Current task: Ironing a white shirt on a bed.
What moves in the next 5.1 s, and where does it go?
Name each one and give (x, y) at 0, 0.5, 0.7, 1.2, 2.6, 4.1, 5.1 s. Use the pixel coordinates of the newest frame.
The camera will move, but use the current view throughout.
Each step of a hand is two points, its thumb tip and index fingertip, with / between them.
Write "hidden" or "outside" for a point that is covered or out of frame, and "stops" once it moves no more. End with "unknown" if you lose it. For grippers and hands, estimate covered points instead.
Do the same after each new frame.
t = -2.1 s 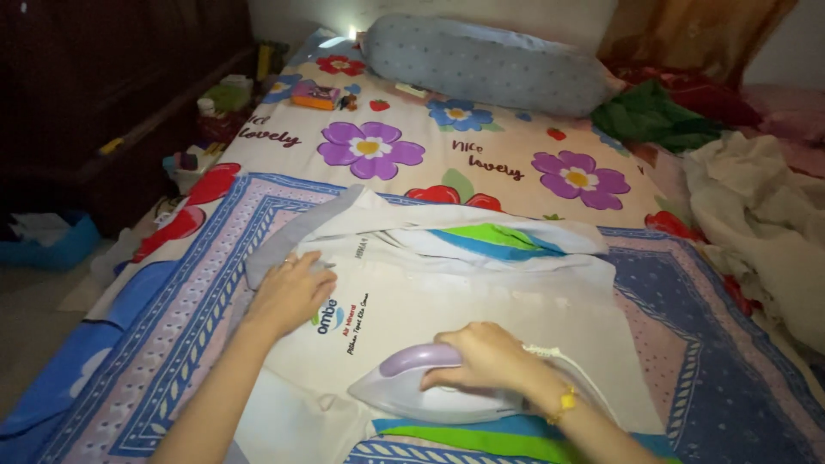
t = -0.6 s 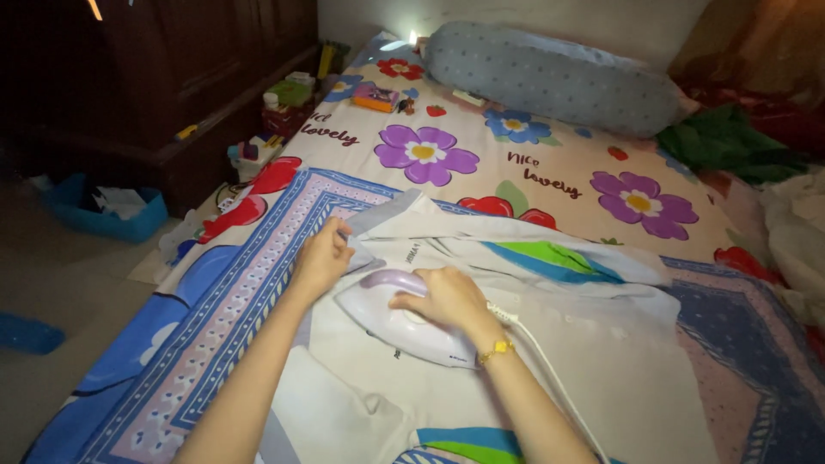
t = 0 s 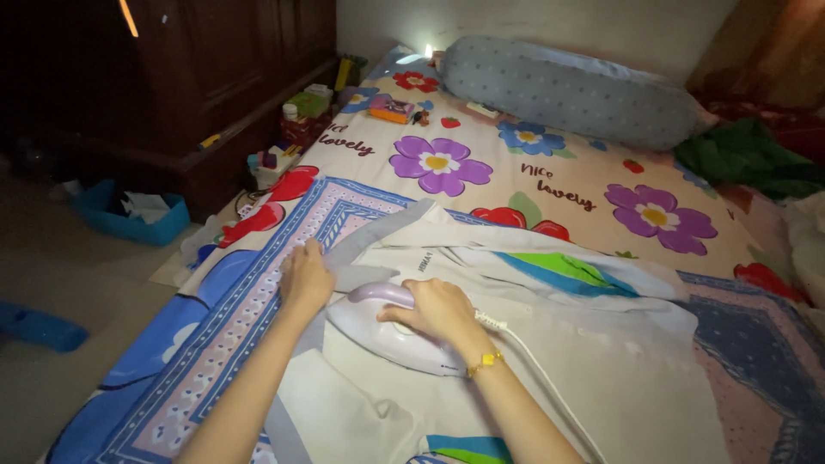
white and purple iron: (393, 330) (389, 332) (396, 370) (410, 337) (443, 314) outside (605, 383)
left hand: (324, 264)/(321, 246) (306, 293)/(289, 273) (303, 293)/(291, 273) (308, 300)/(301, 277) (368, 273)/(376, 264) (439, 313)/(440, 300) (460, 321)/(469, 300)
right hand: (380, 315)/(409, 300) (374, 311)/(403, 300) (378, 363)/(396, 348) (396, 316)/(424, 306) (424, 293)/(458, 288) (640, 462)/(674, 445) (590, 352)/(623, 353)

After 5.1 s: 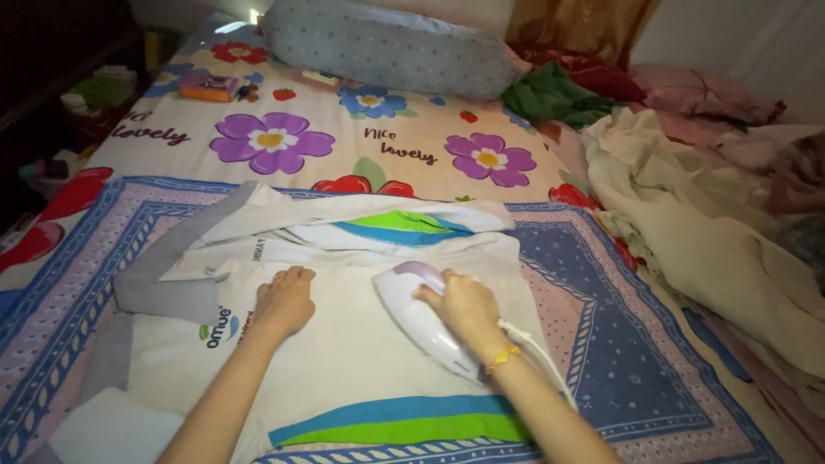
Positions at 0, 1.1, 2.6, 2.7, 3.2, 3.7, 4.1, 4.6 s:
white and purple iron: (429, 318) (574, 319) (586, 256) (586, 256) (586, 256) (586, 256) (586, 256) (572, 254)
left hand: (301, 299)/(310, 275) (312, 288)/(325, 266) (219, 280)/(221, 274) (216, 273)/(216, 268) (130, 333)/(131, 328) (190, 331)/(214, 317) (139, 362)/(157, 352) (174, 307)/(176, 297)
right hand: (413, 295)/(445, 287) (565, 285)/(601, 282) (500, 293)/(499, 274) (508, 289)/(506, 278) (567, 409)/(555, 398) (518, 363)/(508, 346) outside (567, 284)/(577, 277)

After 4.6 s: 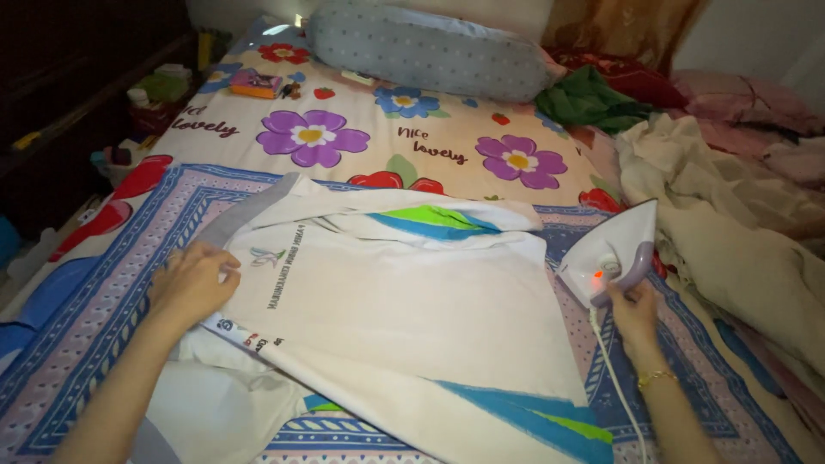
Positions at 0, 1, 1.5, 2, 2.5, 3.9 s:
white and purple iron: (612, 256) (523, 371) (424, 352) (274, 284) (260, 260) (517, 334)
white shirt with blue and green stripes: (374, 307) (373, 308) (373, 308) (373, 308) (360, 291) (374, 292)
left hand: (236, 278)/(237, 270) (216, 282)/(208, 264) (204, 282)/(207, 270) (189, 262)/(188, 233) (186, 258)/(179, 238) (308, 289)/(316, 281)
right hand: (605, 287)/(616, 281) (531, 355)/(532, 333) (441, 334)/(436, 312) (304, 273)/(297, 258) (283, 235)/(278, 220) (524, 309)/(520, 294)

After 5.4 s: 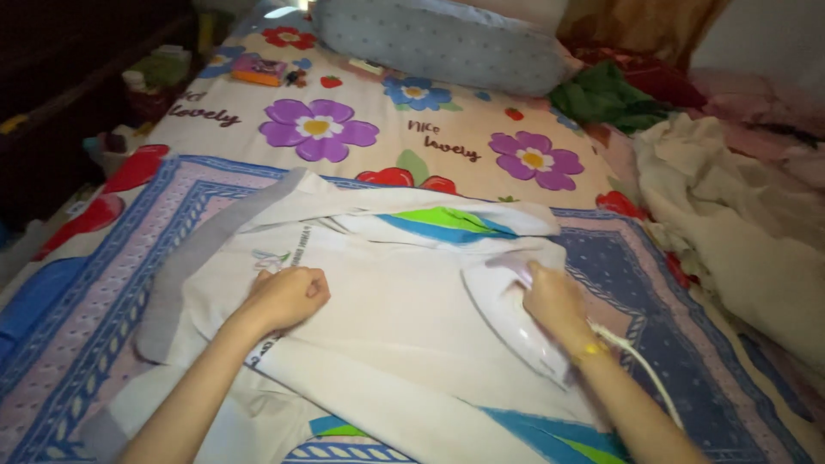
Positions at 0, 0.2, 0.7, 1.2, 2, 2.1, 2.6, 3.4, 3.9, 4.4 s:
white and purple iron: (516, 313) (534, 372) (565, 295) (532, 361) (626, 322) (641, 326) (670, 265) (653, 282) stops
white shirt with blue and green stripes: (376, 316) (376, 316) (376, 316) (376, 316) (376, 316) (376, 316) (376, 316) (376, 316) (388, 322) (388, 351)
left hand: (323, 298)/(320, 299) (340, 299)/(338, 300) (379, 321)/(378, 310) (385, 319)/(382, 309) (380, 318)/(378, 308) (379, 316)/(376, 307) (368, 310)/(367, 300) (159, 292)/(125, 269) (195, 329)/(158, 325) (156, 379)/(123, 379)
right hand: (530, 283)/(531, 270) (545, 344)/(543, 327) (577, 271)/(579, 261) (545, 341)/(540, 326) (648, 297)/(653, 289) (658, 303)/(666, 293) (654, 270)/(693, 266) (575, 345)/(591, 344) (573, 359)/(586, 367) (589, 391)/(616, 409)

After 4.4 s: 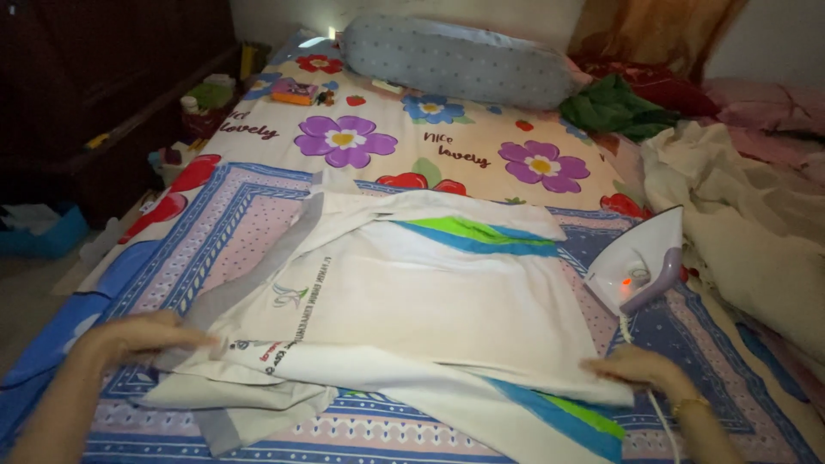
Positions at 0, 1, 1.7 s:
white and purple iron: (638, 263) (645, 260) (534, 289)
white shirt with blue and green stripes: (400, 309) (405, 308) (412, 293)
left hand: (211, 333)/(182, 337) (298, 266)/(283, 245) (388, 250)/(396, 243)
right hand: (587, 367)/(613, 384) (625, 294)/(646, 289) (549, 290)/(549, 272)

